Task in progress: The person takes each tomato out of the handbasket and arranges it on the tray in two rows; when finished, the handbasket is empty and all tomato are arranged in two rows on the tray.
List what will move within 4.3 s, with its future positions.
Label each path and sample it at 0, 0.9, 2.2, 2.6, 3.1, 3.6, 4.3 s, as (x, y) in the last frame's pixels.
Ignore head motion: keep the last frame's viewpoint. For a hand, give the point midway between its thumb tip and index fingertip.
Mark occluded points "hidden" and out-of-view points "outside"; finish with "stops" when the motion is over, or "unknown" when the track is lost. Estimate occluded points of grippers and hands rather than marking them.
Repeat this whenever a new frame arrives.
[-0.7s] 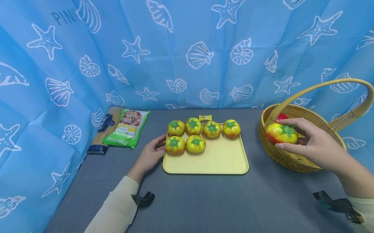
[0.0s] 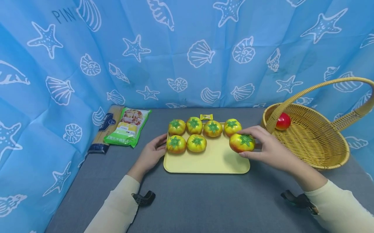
yellow-red tomato: (242, 143) (219, 145) (216, 143) stops
right hand: (242, 145) (220, 146) (225, 135) (237, 128) (267, 123) (299, 116) (309, 101)

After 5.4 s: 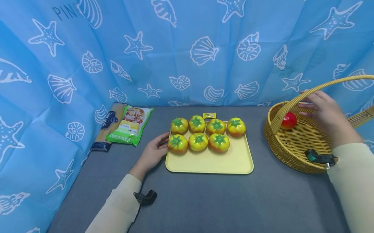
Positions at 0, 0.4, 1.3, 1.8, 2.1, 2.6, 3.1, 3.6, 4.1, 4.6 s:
yellow-red tomato: (288, 120) (288, 120) (288, 121) (291, 114) (291, 110) (305, 107) (319, 113) (318, 122) (304, 131) (275, 139)
right hand: (306, 94) (293, 109) (286, 122) (291, 113) (290, 108) (306, 104) (316, 107) (314, 118) (302, 128) (274, 138)

